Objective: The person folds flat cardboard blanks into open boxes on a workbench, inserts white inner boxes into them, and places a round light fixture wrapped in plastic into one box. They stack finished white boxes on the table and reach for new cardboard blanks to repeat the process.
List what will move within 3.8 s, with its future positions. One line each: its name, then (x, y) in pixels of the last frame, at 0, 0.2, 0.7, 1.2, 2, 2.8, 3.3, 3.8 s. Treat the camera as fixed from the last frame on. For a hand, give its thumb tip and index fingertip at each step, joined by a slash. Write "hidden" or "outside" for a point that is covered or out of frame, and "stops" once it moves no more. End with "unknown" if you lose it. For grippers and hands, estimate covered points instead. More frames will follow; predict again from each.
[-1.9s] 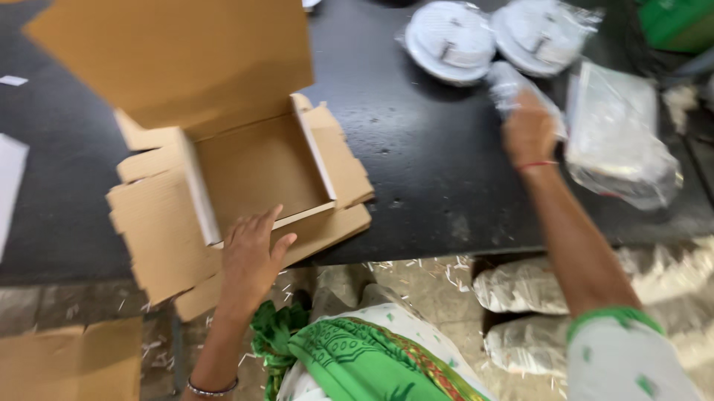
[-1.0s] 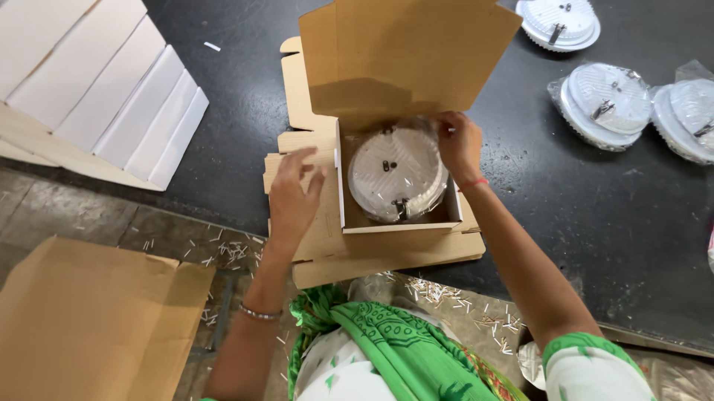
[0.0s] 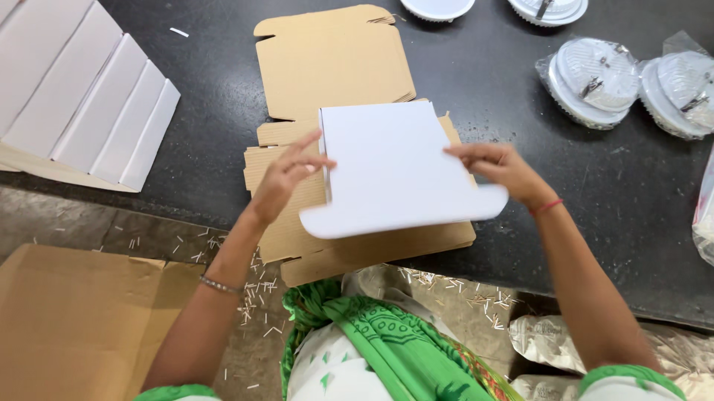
white cardboard mailer box: (388, 165) (384, 174) (385, 164) (384, 94) (386, 88) (383, 91) (383, 95) (386, 159)
left hand: (317, 165)/(332, 157) (337, 225)/(334, 185) (340, 225)/(323, 169) (315, 68)/(299, 53) (306, 12)/(304, 13) (317, 108)/(311, 75) (312, 111)/(311, 59) (310, 252)/(318, 223)
right hand: (465, 164)/(447, 145) (454, 214)/(438, 174) (454, 206)/(447, 165) (472, 66)/(477, 36) (481, 37)/(476, 20) (464, 95)/(462, 68) (462, 76)/(461, 58) (459, 138)/(428, 147)

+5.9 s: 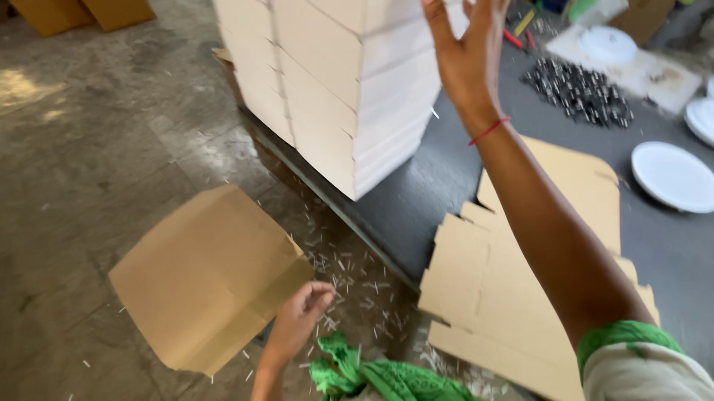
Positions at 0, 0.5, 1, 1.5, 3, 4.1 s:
white cardboard mailer box: (519, 284) (519, 297) (544, 296) (531, 296) (533, 305) (549, 309)
left hand: (327, 297)/(330, 293) (407, 305)/(398, 285) (421, 292)/(409, 273) (449, 313)/(448, 310) (514, 260)/(505, 245) outside/(494, 379)
right hand: (430, 1)/outside (629, 315)/(652, 313) (682, 400)/(672, 380) (613, 377)/(607, 361) (554, 279)/(573, 268) outside

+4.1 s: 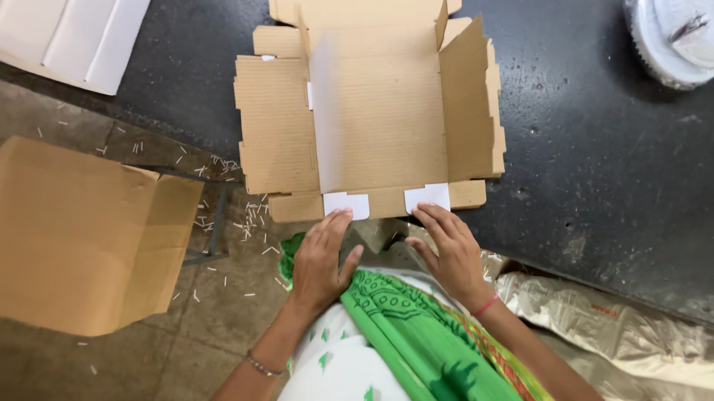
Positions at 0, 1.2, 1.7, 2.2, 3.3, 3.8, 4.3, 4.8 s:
white cardboard mailer box: (385, 120) (385, 113) (381, 111) (385, 111) (387, 118) (391, 119) (402, 99) (414, 97)
left hand: (357, 250)/(345, 219) outside/(338, 13) (271, 7)/(311, 36) (281, 4)/outside (327, 86)/(314, 66) (332, 89)/(304, 67) (327, 119)/(301, 108) (386, 164)/(367, 142)
right hand: (416, 239)/(422, 214) (403, 186)/(396, 177) (401, 184)/(396, 175) (405, 183)/(397, 173) (373, 195)/(346, 183) (386, 205)/(388, 189) (379, 177)/(381, 156) (393, 168)/(407, 160)

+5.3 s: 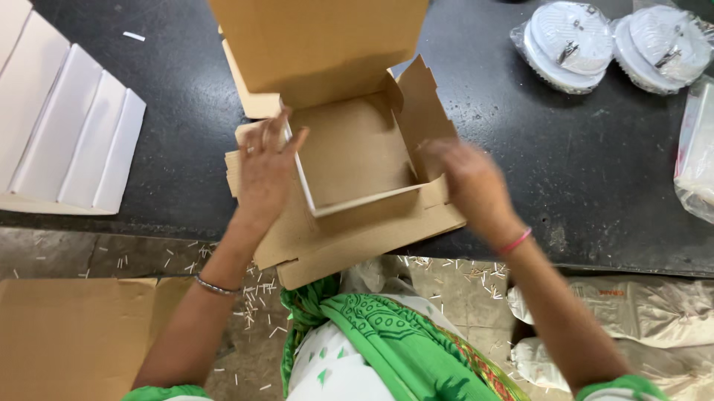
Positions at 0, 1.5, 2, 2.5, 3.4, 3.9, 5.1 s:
white cardboard mailer box: (351, 145) (332, 145) (328, 151) (340, 151) (356, 150) (360, 149) (361, 157)
plastic-wrapped round light fixture: (568, 42) (568, 42) (568, 42) (568, 42) (451, 150) (359, 153) hidden
left hand: (312, 171)/(321, 160) (346, 199)/(336, 168) (376, 202)/(360, 204) (421, 201)/(410, 167) (326, 182)/(324, 164) (268, 168)/(240, 150) (342, 236)/(326, 188)
right hand: (443, 179)/(429, 154) (393, 155)/(368, 138) (378, 201)/(388, 177) (480, 86)/(495, 53) (484, 197)/(464, 162) (392, 161)/(385, 132) (439, 199)/(415, 155)

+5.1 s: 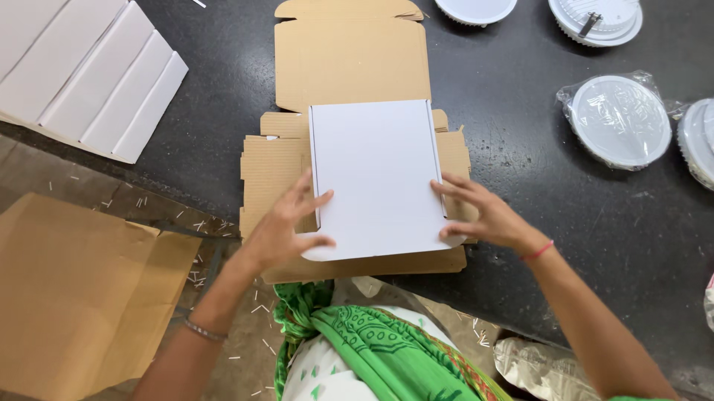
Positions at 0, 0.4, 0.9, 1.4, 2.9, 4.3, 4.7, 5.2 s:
white cardboard mailer box: (376, 173) (374, 165) (374, 73) (374, 63) (375, 73) (154, 16) outside (324, 69)
cardboard box blank: (279, 184) (279, 184) (279, 184) (279, 184) (279, 184) (279, 184) (279, 184) (372, 207)
stack of flat cardboard blanks: (363, 265) (363, 265) (363, 265) (363, 265) (363, 265) (363, 265) (363, 265) (378, 212)
left hand: (333, 246)/(331, 195) (333, 231)/(327, 185) (312, 21)/(288, 11) outside (317, 104)/(296, 40) (251, 281)/(242, 244) (171, 256)/(157, 224) (278, 165)/(252, 137)
right hand: (443, 236)/(432, 185) (439, 223)/(434, 179) (459, 11)/outside outside (424, 102)/(450, 90) (314, 22)/(282, 5) outside (415, 112)/(397, 98)

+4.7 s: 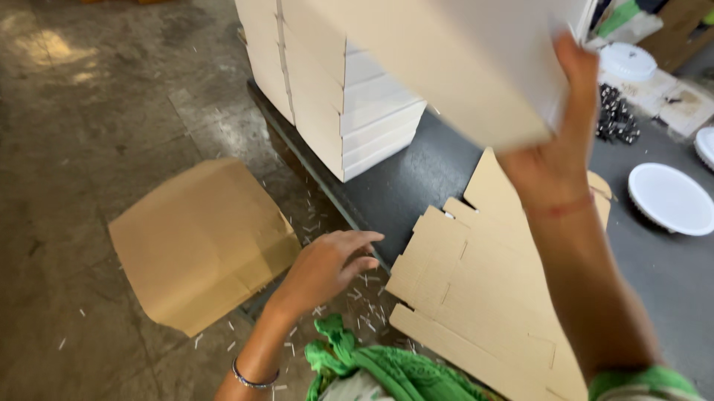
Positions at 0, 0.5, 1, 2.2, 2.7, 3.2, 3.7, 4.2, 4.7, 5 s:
white cardboard mailer box: (480, 56) (557, 200) (547, 221) (410, 183) stops
cardboard box blank: (496, 295) (492, 324) (539, 370) (543, 348) (540, 351) (526, 365) (541, 357) (547, 357) (541, 357) (529, 365)
stack of flat cardboard blanks: (496, 301) (491, 330) (538, 375) (525, 360) stops
left hand: (374, 263)/(375, 235) (425, 239)/(418, 208) (488, 270)/(483, 249) (432, 240)/(433, 207) (431, 310)/(427, 286) (418, 347)/(411, 320) (438, 356)/(438, 340) outside/(520, 366) (514, 287)/(496, 285) (516, 289)/(500, 278)
right hand: (572, 43)/(541, 32) (631, 271)/(604, 250) (610, 289)/(592, 274) outside/(621, 395) (594, 399)/(572, 380) outside outside outside/(600, 400) (651, 357)/(623, 354) (631, 359)/(633, 358)

